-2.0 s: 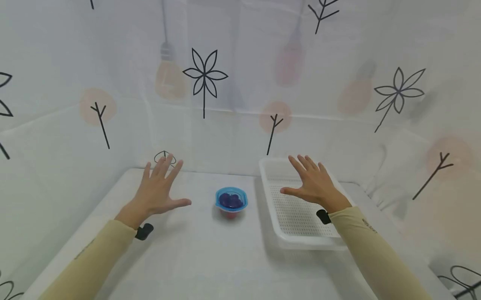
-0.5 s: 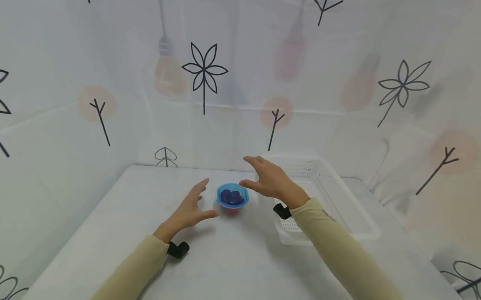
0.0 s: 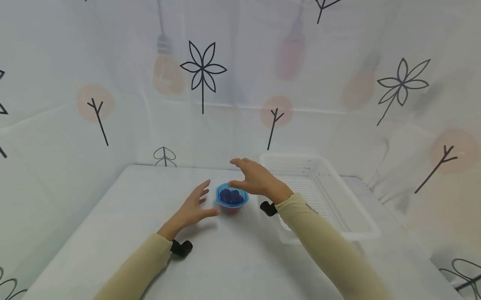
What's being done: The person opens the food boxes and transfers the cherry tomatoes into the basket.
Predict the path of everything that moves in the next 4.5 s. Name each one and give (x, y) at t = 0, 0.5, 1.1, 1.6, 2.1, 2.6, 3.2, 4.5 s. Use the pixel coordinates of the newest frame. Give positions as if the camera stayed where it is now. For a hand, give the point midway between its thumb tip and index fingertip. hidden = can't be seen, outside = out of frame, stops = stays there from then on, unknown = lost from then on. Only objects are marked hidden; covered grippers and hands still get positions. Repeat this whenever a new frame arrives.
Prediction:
left hand: (222, 197) (226, 197) (231, 198) (230, 197) (233, 195) (239, 196) stops
right hand: (236, 173) (233, 182) (231, 190) (231, 195) (232, 195) (235, 195) (236, 194) (235, 201)

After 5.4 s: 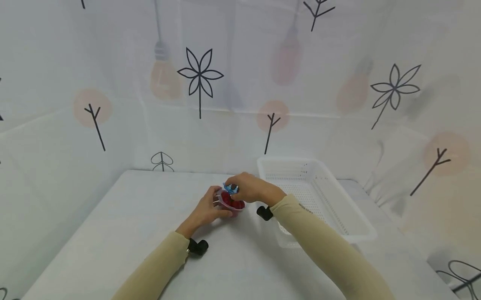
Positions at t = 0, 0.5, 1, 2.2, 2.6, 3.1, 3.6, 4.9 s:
blue translucent lid: (233, 189) (238, 185) (239, 180) (226, 178) (228, 180) (228, 182) (225, 184) (223, 190)
left hand: (234, 200) (230, 201) (227, 203) (224, 206) stops
right hand: (235, 193) (240, 183) (244, 173) (233, 169) (236, 172) (237, 176) (236, 179) (234, 179)

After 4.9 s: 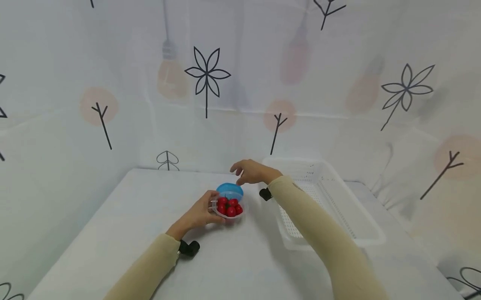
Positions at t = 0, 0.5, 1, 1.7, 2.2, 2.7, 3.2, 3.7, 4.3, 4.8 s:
red cherry tomato: hidden hidden hidden hidden hidden hidden hidden (230, 208) (230, 209) (235, 195)
right hand: (239, 179) (239, 187) (236, 199) (236, 214) (236, 216) (237, 215) (236, 216) (237, 211) (236, 213) (242, 197)

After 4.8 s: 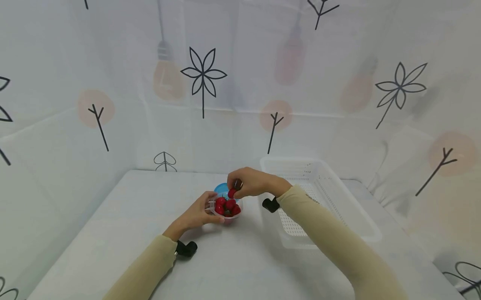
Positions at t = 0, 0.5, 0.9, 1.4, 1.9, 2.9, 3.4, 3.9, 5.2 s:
red cherry tomato: (232, 193) (264, 173) (283, 168) (284, 177) (281, 187) stops
right hand: (238, 196) (271, 176) (291, 171) (292, 179) (288, 190) (285, 182) (272, 172) (252, 175) (233, 206)

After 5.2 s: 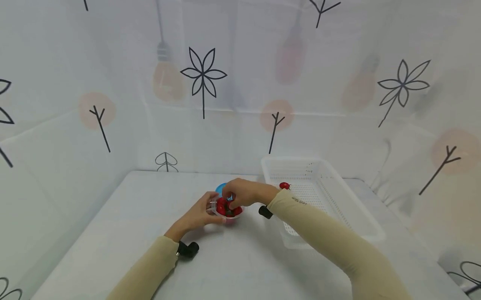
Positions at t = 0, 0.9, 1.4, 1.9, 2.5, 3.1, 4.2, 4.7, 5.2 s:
red cherry tomato with green stem: hidden (230, 205) (229, 205) (230, 198) (253, 174) (280, 168) (285, 189) stops
right hand: (234, 206) (234, 210) (234, 209) (234, 198) (256, 179) (283, 172) (290, 193) (290, 191) (285, 177)

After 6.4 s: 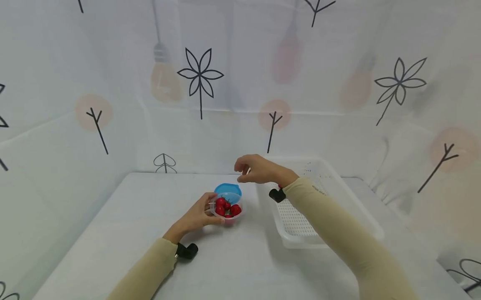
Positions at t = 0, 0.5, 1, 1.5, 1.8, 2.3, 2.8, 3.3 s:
red cherry tomato: (235, 210) (235, 210) (235, 210) (235, 210) (229, 207) (230, 206) (229, 198) (243, 182)
right hand: (243, 177) (232, 194) (232, 207) (233, 210) (235, 215) (235, 215) (234, 207) (248, 185)

